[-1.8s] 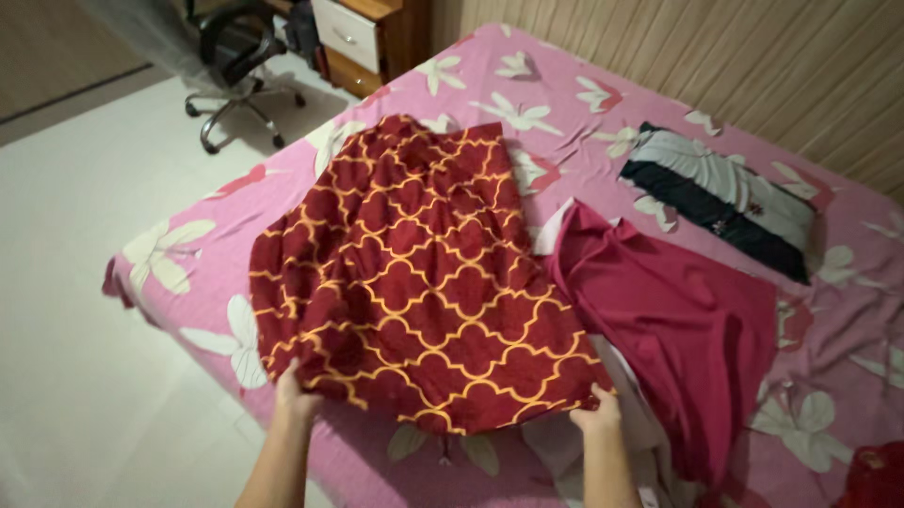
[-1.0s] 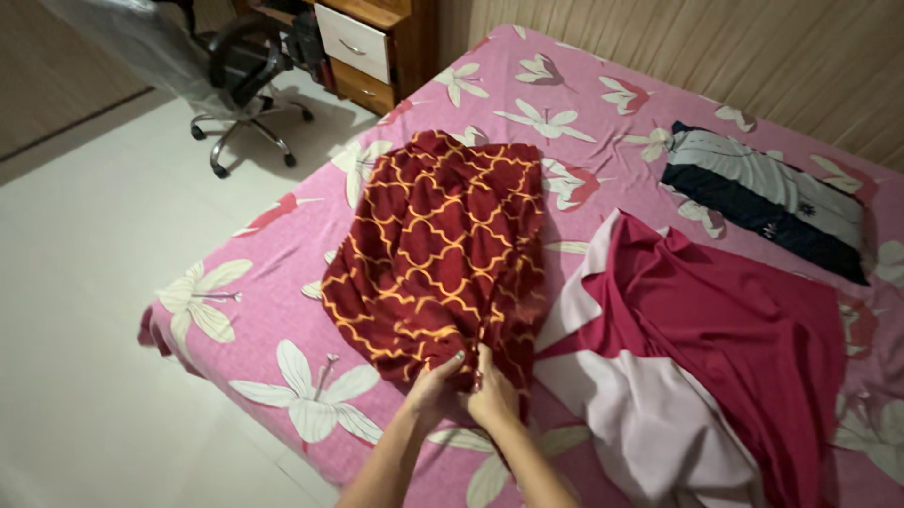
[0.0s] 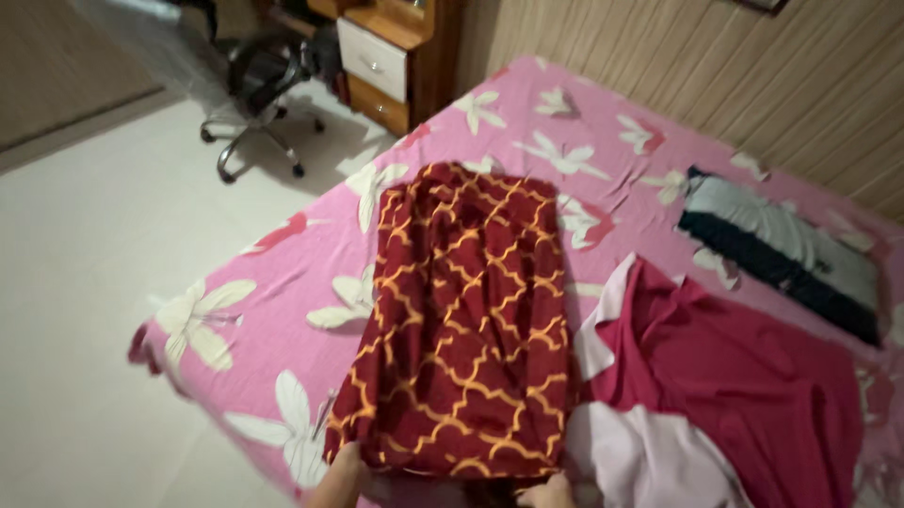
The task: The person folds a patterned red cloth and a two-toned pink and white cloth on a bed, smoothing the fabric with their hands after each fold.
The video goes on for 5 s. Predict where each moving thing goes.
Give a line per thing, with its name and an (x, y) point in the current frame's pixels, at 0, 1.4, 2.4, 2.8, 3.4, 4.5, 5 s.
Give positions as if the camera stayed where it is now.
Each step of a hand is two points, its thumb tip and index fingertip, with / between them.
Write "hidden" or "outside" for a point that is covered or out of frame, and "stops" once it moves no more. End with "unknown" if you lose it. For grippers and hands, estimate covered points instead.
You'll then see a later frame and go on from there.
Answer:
dark red cloth with gold pattern: (463, 325) (500, 295) (475, 271) (470, 284) (476, 276) (571, 152) (639, 174)
left hand: (386, 398)/(396, 399) (353, 303)/(359, 297) (418, 329)/(417, 324) (380, 319)/(377, 311) (373, 318)/(381, 309) (457, 117)/(479, 107) outside
right hand: (585, 349)/(577, 338) (695, 365)/(700, 364) (402, 319)/(405, 316) (517, 425)/(514, 425) (513, 419)/(506, 414) (774, 134)/(761, 106) outside

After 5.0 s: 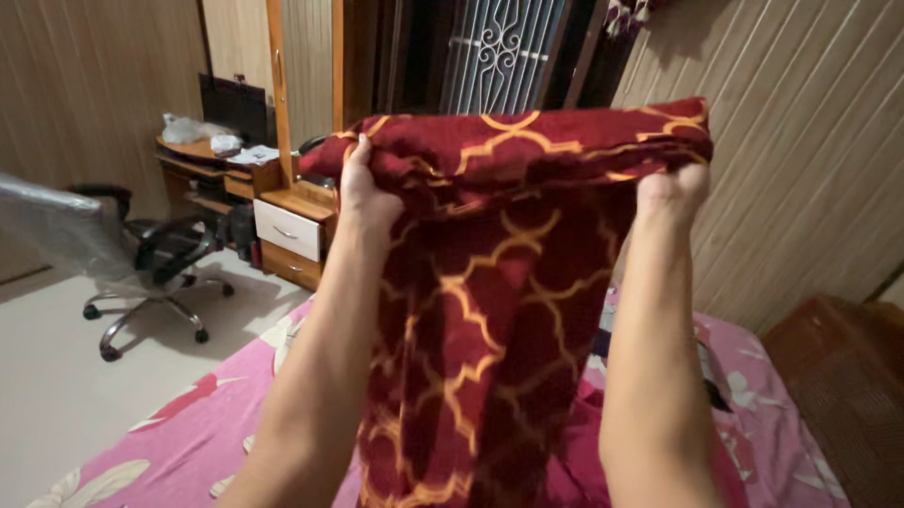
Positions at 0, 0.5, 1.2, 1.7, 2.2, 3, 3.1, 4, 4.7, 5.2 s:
dark red cloth with gold pattern: (494, 282) (497, 280) (447, 170) (437, 355) (433, 390) (437, 377) (432, 387) (435, 395) (448, 358) (421, 453)
left hand: (364, 130)/(394, 122) (340, 150)/(372, 135) (349, 82)/(374, 81) (309, 355)/(312, 352) (311, 395)/(300, 404) (374, 351)/(373, 355) (362, 414)/(346, 426) (361, 441)/(374, 458) (341, 304)/(351, 302) (411, 406)/(396, 385)
right hand: (702, 127)/(687, 106) (768, 204)/(766, 185) (655, 134)/(642, 128) (635, 372)/(625, 359) (626, 418)/(623, 414) (512, 369)/(523, 368) (509, 422)/(523, 427) (506, 457)/(497, 481) (569, 317)/(568, 316) (477, 410)/(484, 404)

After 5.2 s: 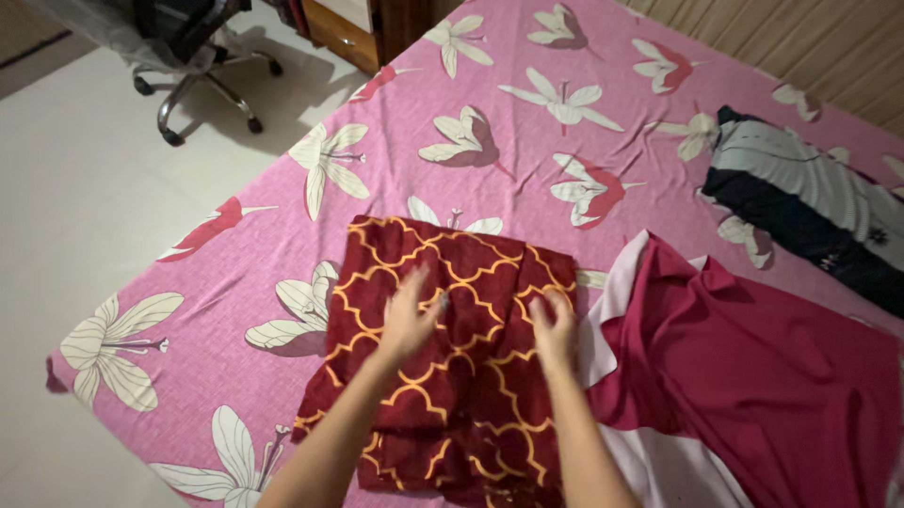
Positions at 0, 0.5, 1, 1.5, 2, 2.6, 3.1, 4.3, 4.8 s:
dark red cloth with gold pattern: (455, 353) (449, 344) (458, 353) (453, 353) (455, 343) (459, 328) (469, 325) (482, 316) (473, 312)
left hand: (443, 298)/(424, 264) (379, 389)/(357, 414) (343, 398)/(346, 400) (330, 385)/(346, 380) (410, 364)/(395, 346) (512, 398)/(508, 337) (517, 235)/(513, 213) (423, 214)/(401, 197) (373, 244)/(350, 222)
right hand: (535, 301)/(546, 291) (476, 426)/(505, 400) (606, 481)/(610, 477) (589, 425)/(568, 420) (583, 405)/(591, 405) (598, 319)/(597, 321) (571, 244)/(583, 250) (561, 240)/(585, 227) (503, 268)/(521, 243)

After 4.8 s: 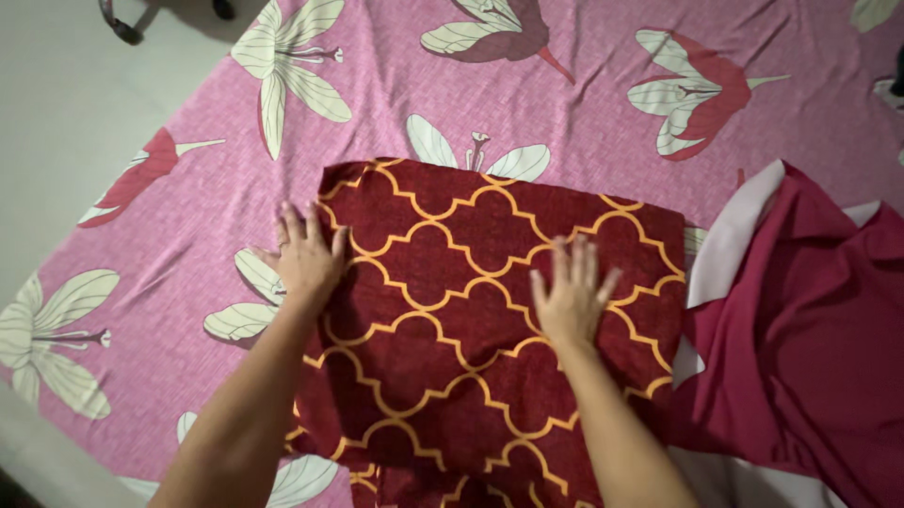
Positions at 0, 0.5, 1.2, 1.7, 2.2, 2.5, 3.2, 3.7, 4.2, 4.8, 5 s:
dark red cloth with gold pattern: (487, 332) (486, 352) (476, 363) (474, 360) (493, 338) (499, 285) (503, 269) (499, 267) (498, 268) (499, 266) (507, 266)
left hand: (348, 229)/(315, 198) (402, 375)/(368, 326) (387, 474)/(367, 464) (368, 450)/(394, 432) (361, 363)/(358, 356) (404, 257)/(401, 256) (410, 267)/(381, 241) (371, 232)/(325, 211) (348, 326)/(350, 324) (327, 271)/(323, 274) (356, 232)/(350, 217)
right hand: (533, 269)/(562, 232) (560, 399)/(605, 368) outside/(563, 504) (583, 493)/(554, 481) (635, 394)/(629, 378) (637, 280)/(629, 293) (524, 304)/(539, 274) (488, 253)/(502, 214) (452, 336)/(460, 349) (477, 329)/(481, 339) (472, 296)/(500, 278)

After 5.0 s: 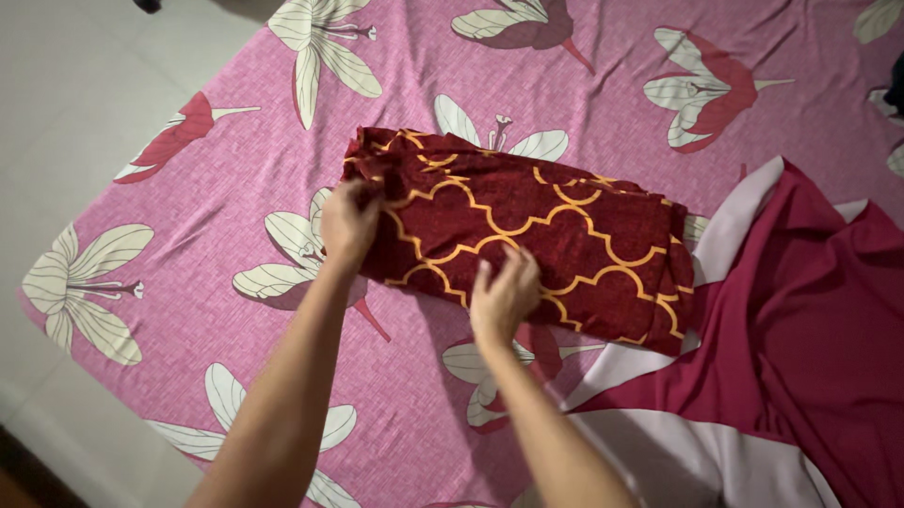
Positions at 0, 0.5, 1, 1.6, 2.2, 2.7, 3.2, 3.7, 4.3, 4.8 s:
dark red cloth with gold pattern: (518, 236) (514, 229) (520, 236) (570, 240) (623, 251) (626, 253) (628, 240) (629, 245) (569, 277) (303, 344)
left hand: (379, 196)/(374, 182) (473, 218)/(467, 182) (391, 234)/(343, 232) (511, 250)/(500, 234) (644, 344)/(685, 311) (623, 246)/(630, 206) (618, 283)/(624, 233) (623, 281)/(630, 230) (529, 277)/(508, 270) (252, 336)/(216, 294)
right hand: (484, 263)/(511, 247) (581, 240)/(616, 212) (555, 251)/(592, 217) (544, 228)/(510, 216) (696, 253)/(719, 224) (614, 238)/(635, 209) (620, 255)/(653, 228) (621, 255)/(654, 226) (583, 292)/(617, 296) (356, 355)/(397, 349)

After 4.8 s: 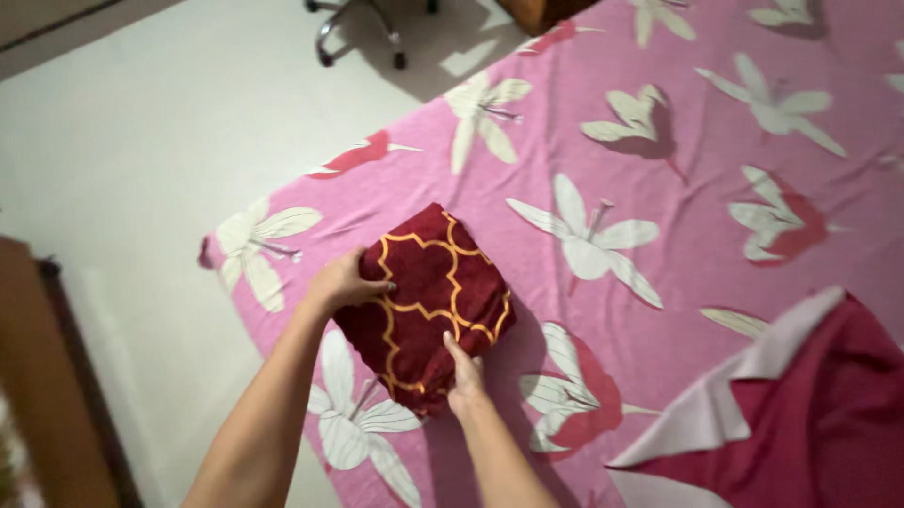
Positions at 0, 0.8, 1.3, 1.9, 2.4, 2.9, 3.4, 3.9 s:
dark red cloth with gold pattern: (427, 308) (417, 326) (417, 326) (417, 326) (417, 326) (417, 326) hidden hidden
pink and white two-toned cloth: (784, 423) (784, 423) outside outside outside outside outside hidden
left hand: (391, 292)/(369, 258) (520, 390)/(515, 362) outside outside outside outside unknown
right hand: (445, 338)/(469, 348) (577, 442)/(615, 445) outside outside outside unknown

